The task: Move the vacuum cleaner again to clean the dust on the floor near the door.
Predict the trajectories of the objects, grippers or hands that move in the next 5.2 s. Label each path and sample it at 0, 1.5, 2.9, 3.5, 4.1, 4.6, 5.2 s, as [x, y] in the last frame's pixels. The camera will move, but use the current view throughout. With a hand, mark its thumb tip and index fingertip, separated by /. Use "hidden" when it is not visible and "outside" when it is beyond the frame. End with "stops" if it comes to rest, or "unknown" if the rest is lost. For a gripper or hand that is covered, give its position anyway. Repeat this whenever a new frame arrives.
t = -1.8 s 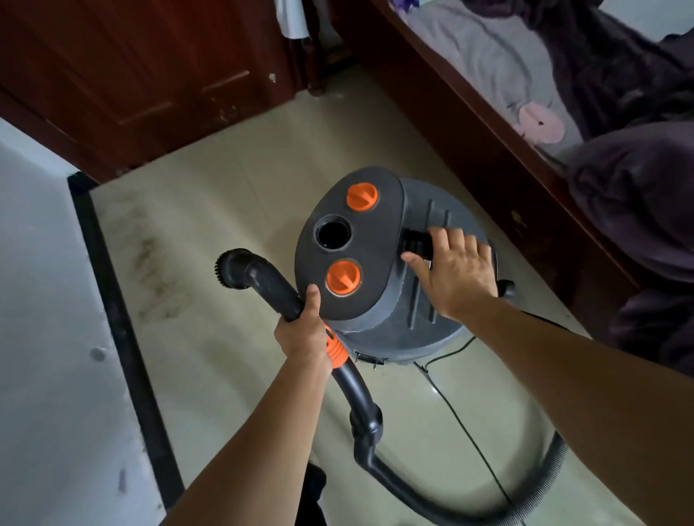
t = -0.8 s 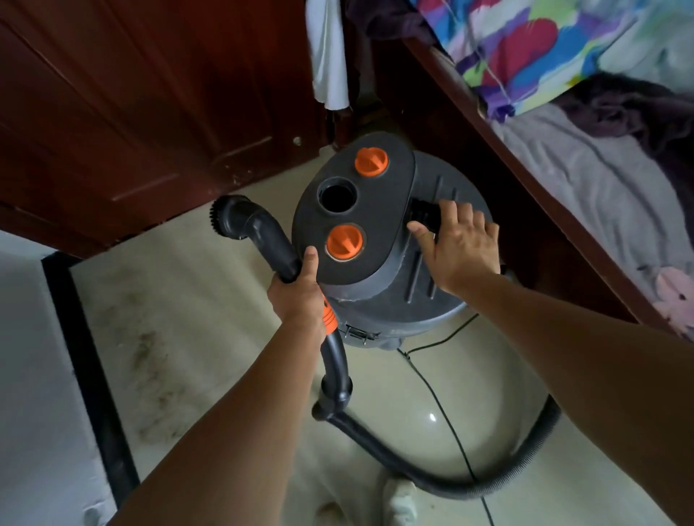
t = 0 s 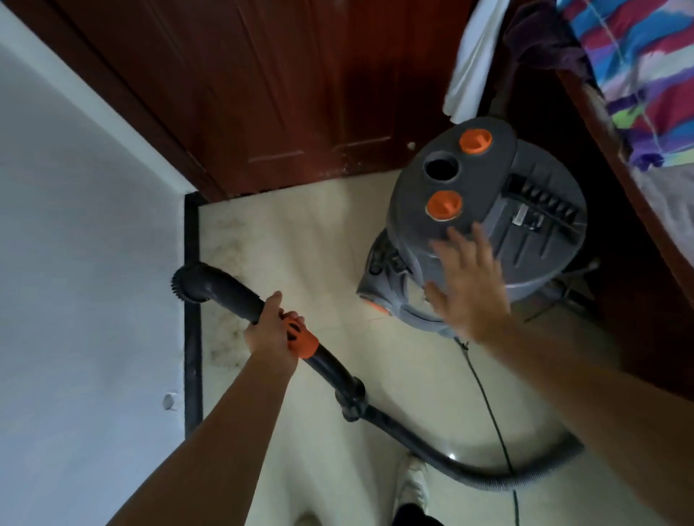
black and orange vacuum hose handle with brush head: [295, 334] [306, 375] [268, 369] [235, 360] [236, 376] [288, 394] [287, 344]
left hand: [286, 295]/[283, 315] [253, 414]/[242, 400] [247, 425]/[240, 412] [247, 425]/[241, 412] [245, 431]/[236, 422] [234, 447]/[230, 440] [246, 402]/[233, 393]
right hand: [428, 284]/[437, 243] [326, 396]/[329, 393] [288, 391]/[289, 388] [255, 379]/[258, 372] [259, 392]/[260, 385] [313, 412]/[311, 410] [303, 365]/[306, 363]

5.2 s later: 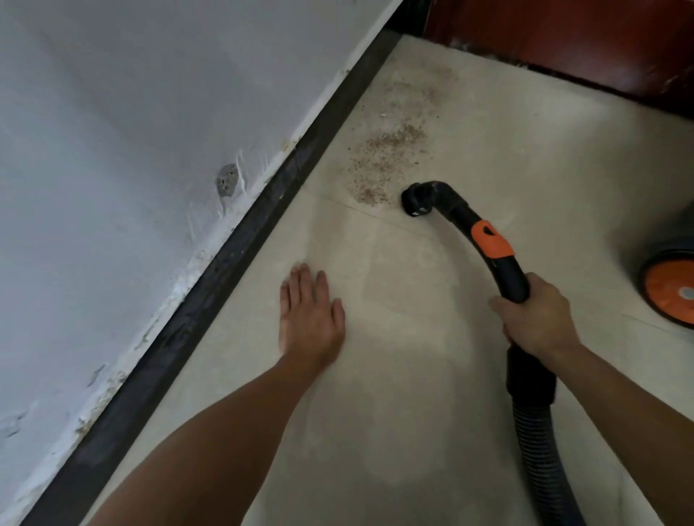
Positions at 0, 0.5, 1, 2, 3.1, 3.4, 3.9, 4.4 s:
black and orange vacuum hose handle with brush head: [491, 240] [438, 225] [390, 169] [613, 311] [518, 237] [500, 231] [491, 206] [497, 165]
left hand: [335, 298]/[317, 271] [335, 296]/[317, 269] [335, 297]/[316, 270] [335, 300]/[321, 278] [366, 235]/[346, 218] stops
right hand: [492, 301]/[506, 299] [447, 284]/[460, 279] [398, 221]/[409, 215] [611, 386]/[632, 385] [516, 296]/[526, 280] [504, 288]/[513, 270] [507, 255]/[515, 239] [501, 215]/[509, 205]

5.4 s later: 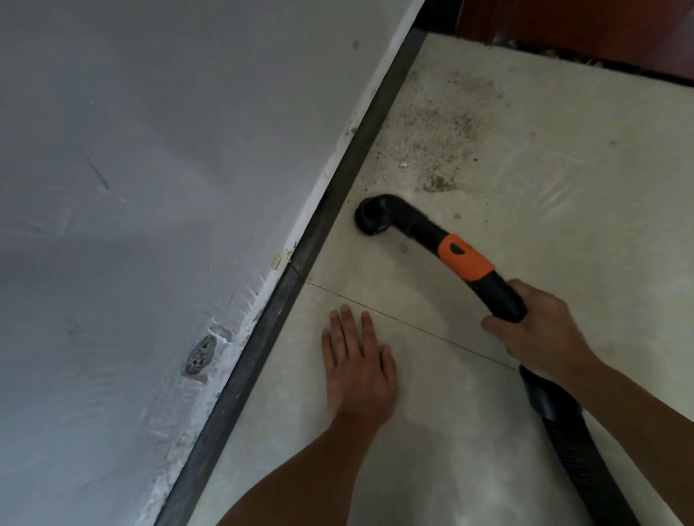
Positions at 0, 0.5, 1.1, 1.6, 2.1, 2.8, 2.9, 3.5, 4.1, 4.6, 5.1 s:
black and orange vacuum hose handle with brush head: [464, 258] [446, 244] [628, 309] [606, 273] [536, 238] [524, 196] [507, 178] [463, 176] [622, 224] [569, 183] [499, 148]
left hand: [385, 348]/[360, 315] [381, 348]/[356, 315] [393, 346]/[358, 322] [426, 318]/[403, 286] [420, 295]/[393, 264] [423, 292]/[396, 257] [422, 292]/[397, 257] [416, 293]/[393, 262] [426, 294]/[396, 258] [421, 248]/[395, 223] [422, 249]/[394, 224]
right hand: [486, 323]/[496, 311] [485, 304]/[493, 290] [618, 379]/[639, 376] [598, 339]/[617, 333] [539, 309]/[555, 301] [530, 255]/[543, 246] [513, 237]/[526, 228] [476, 233]/[489, 222] [615, 290]/[632, 283] [568, 242]/[579, 234] [508, 205]/[521, 195]

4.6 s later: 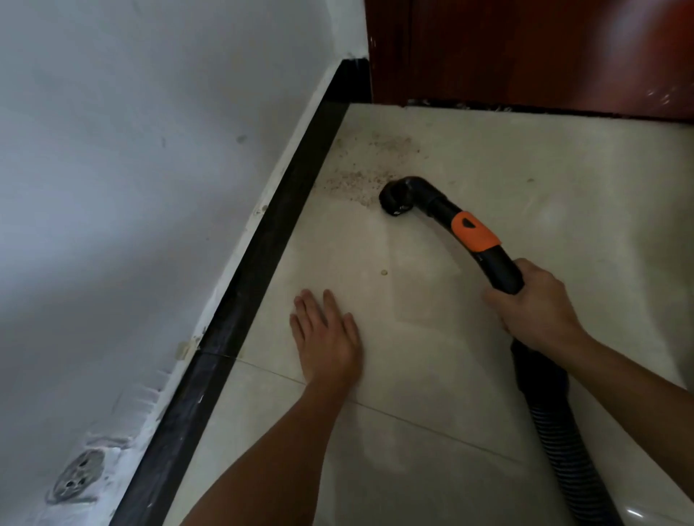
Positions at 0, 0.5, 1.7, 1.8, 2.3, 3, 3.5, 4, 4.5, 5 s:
black and orange vacuum hose handle with brush head: [474, 232] [404, 206] [574, 331] [573, 355] [598, 276] [502, 213] [432, 174] [386, 174] [419, 244] [493, 251]
left hand: [346, 312]/[322, 288] [347, 314]/[322, 290] [378, 321]/[363, 292] [383, 320]/[368, 292] [386, 318]/[367, 289] [388, 318]/[368, 287] [386, 317]/[367, 288] [385, 317]/[367, 290] [362, 351]/[351, 325] [325, 363]/[314, 343]
right hand: [484, 291]/[495, 282] [423, 259]/[434, 248] [584, 416]/[606, 407] [585, 441]/[606, 429] [596, 349]/[614, 342] [516, 273]/[524, 264] [444, 226]/[453, 216] [405, 225]/[413, 214] [459, 298]/[464, 287] [519, 315]/[527, 305]

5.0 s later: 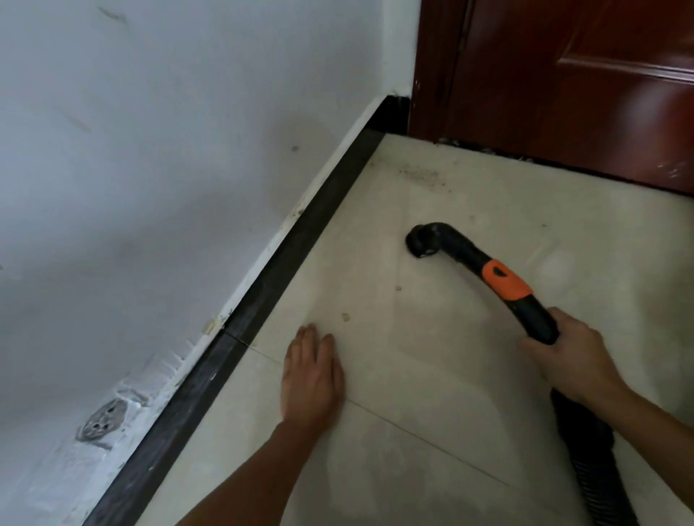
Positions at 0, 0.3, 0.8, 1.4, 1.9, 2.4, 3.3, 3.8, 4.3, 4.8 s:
black and orange vacuum hose handle with brush head: [505, 281] [548, 241] [501, 216] [487, 177] [452, 180] [445, 153] [501, 167] [429, 164] [460, 192] [529, 168]
left hand: [334, 362]/[325, 342] [383, 300]/[370, 280] [385, 268]/[367, 251] [385, 264]/[366, 250] [387, 262]/[366, 243] [387, 264]/[369, 253] [386, 260]/[365, 243] [387, 260]/[368, 242] [380, 267]/[366, 250] [381, 266]/[366, 250]
right hand: [523, 343]/[532, 335] [546, 299]/[558, 295] [505, 269]/[516, 262] [491, 226]/[501, 219] [463, 225]/[470, 216] [449, 195]/[457, 190] [504, 210]/[520, 200] [435, 207]/[443, 200] [474, 237]/[482, 226] [545, 208]/[568, 195]

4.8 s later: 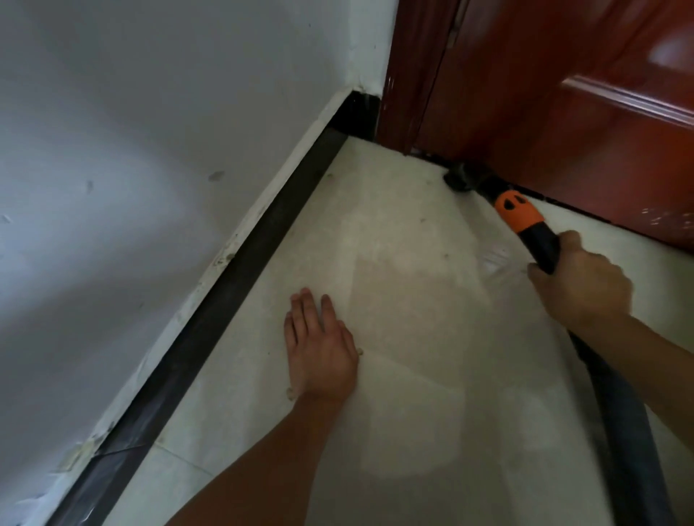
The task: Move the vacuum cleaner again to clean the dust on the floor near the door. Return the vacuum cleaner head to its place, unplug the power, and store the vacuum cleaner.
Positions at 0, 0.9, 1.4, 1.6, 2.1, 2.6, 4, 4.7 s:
black and orange vacuum hose handle with brush head: [518, 212] [616, 354] [554, 309] [494, 226] [375, 291] [387, 430] outside hidden
left hand: [337, 323]/[320, 296] [342, 379]/[327, 342] [309, 451]/[292, 409] [300, 453]/[285, 415] [296, 452]/[283, 416] outside/[215, 489] outside unknown
right hand: [534, 263]/[561, 251] [605, 436]/[623, 430] [538, 373]/[557, 370] [477, 281]/[495, 275] [391, 361]/[404, 344] [424, 521]/[434, 494] outside unknown

